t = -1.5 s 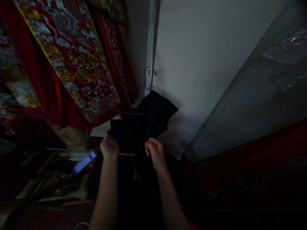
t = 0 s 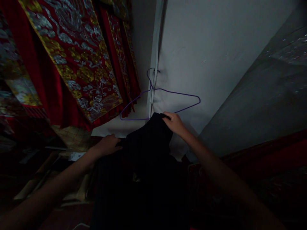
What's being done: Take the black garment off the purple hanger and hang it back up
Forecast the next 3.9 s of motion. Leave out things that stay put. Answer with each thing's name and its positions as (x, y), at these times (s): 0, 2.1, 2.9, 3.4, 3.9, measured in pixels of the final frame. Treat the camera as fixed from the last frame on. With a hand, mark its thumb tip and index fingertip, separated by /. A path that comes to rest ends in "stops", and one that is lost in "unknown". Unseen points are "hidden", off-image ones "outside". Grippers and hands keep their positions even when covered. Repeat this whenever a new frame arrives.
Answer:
black short-sleeved garment: (150, 148) (150, 125) (146, 137) (142, 132) (141, 140)
purple wire hanger: (154, 97) (134, 90) (167, 91) (156, 95) (156, 95)
left hand: (123, 146)/(121, 145) (134, 91)/(129, 96) (128, 118)/(140, 123) (131, 141)/(129, 137) (125, 145)/(129, 145)
right hand: (163, 117)/(164, 121) (206, 91)/(176, 102) (175, 118)/(184, 102) (170, 128)/(170, 120) (153, 144)/(152, 155)

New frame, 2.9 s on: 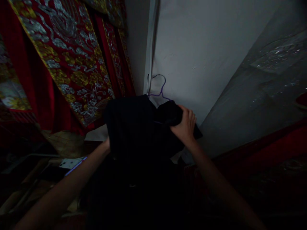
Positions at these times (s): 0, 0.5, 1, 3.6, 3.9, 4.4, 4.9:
black short-sleeved garment: (141, 141) (137, 136) (137, 143) (148, 142) (148, 162) (154, 166) (149, 147)
purple wire hanger: (160, 96) (149, 100) stops
left hand: (124, 122)/(135, 127) (127, 145)/(124, 141) (121, 149)/(125, 149) (112, 133)/(113, 136) (130, 136)/(132, 138) (151, 146)/(155, 142) (145, 153)/(142, 157)
right hand: (170, 121)/(178, 105) (165, 132)/(165, 124) (148, 148)/(148, 159) (156, 145)/(156, 153) (153, 150)/(154, 151) (157, 147)/(160, 152) (154, 114)/(150, 112)

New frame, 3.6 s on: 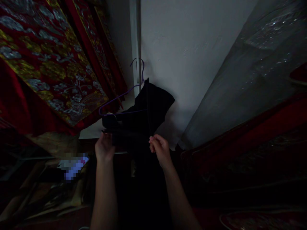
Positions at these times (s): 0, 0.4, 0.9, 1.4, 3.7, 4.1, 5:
black short-sleeved garment: (141, 134) (143, 154) (148, 158) (143, 139) (143, 128) (151, 127) (118, 150)
purple wire hanger: (138, 91) (138, 91) (138, 91) (138, 91) (139, 86) (148, 79) (89, 130)
left hand: (104, 129)/(105, 132) (121, 131)/(125, 133) (144, 138)/(148, 133) (139, 146)/(137, 150) (111, 95)/(111, 95) (122, 87)/(124, 79) (97, 133)/(96, 142)
right hand: (150, 137)/(151, 144) (147, 141)/(148, 143) (150, 138)/(153, 143) (146, 105)/(142, 104) (184, 98)/(170, 102) (181, 97)/(178, 100) (151, 119)/(148, 107)

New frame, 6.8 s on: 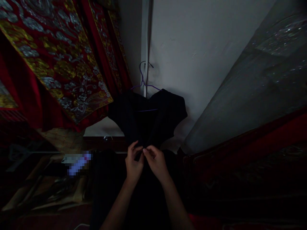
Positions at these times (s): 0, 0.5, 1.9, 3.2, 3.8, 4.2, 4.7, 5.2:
black short-sleeved garment: (146, 133) (146, 133) (140, 129) (144, 121) (143, 138) (145, 150) (155, 150) (144, 136)
left hand: (144, 152)/(138, 142) (146, 154)/(140, 144) (142, 151)/(141, 149) (112, 104)/(112, 106) (124, 134)/(123, 138) (141, 138)/(143, 138) (144, 156)/(142, 157) (117, 133)/(115, 129)
right hand: (144, 149)/(144, 153) (145, 150)/(147, 154) (146, 98)/(148, 101) (146, 128)/(150, 132) (151, 140)/(154, 145) (140, 151)/(141, 140) (156, 116)/(150, 115) (160, 109)/(162, 113)

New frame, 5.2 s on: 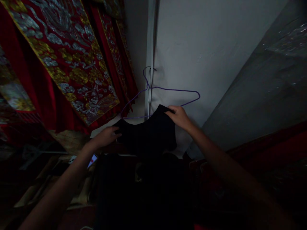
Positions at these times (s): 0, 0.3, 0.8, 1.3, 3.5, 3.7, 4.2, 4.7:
black short-sleeved garment: (150, 139) (149, 139) (146, 138) (147, 142) (153, 122) (151, 124) (132, 150) (144, 136)
purple wire hanger: (152, 95) (152, 95) (152, 95) (152, 95) (143, 83) (128, 88) (131, 112) (164, 93)
left hand: (123, 136)/(121, 132) (126, 122)/(121, 125) (123, 115)/(116, 119) (120, 118)/(116, 120) (130, 92)/(126, 95) (128, 90)/(124, 96) (141, 96)/(153, 115) (123, 120)/(131, 127)
right hand: (166, 112)/(168, 116) (167, 110)/(171, 116) (165, 112)/(168, 118) (164, 114)/(169, 120) (218, 88)/(184, 93) (214, 85)/(176, 97) (149, 135)/(152, 106) (178, 120)/(186, 100)

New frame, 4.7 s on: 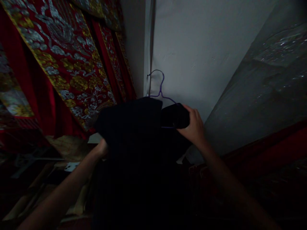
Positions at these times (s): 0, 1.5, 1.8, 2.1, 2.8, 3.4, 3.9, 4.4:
black short-sleeved garment: (141, 141) (148, 141) (152, 142) (150, 142) (148, 136) (149, 142) (147, 145) (141, 140)
purple wire hanger: (161, 99) (154, 98) stops
left hand: (122, 125)/(129, 132) (148, 167)/(149, 162) (151, 166)/(153, 166) (149, 165)/(151, 166) (159, 156)/(161, 154) (150, 117)/(152, 118) (141, 102)/(141, 102) unknown
right hand: (175, 124)/(182, 105) (148, 161)/(150, 169) (153, 156)/(154, 168) (150, 160)/(150, 168) (158, 108)/(155, 116) (154, 116)/(153, 123) (147, 129)/(148, 134) (148, 149)/(148, 156)

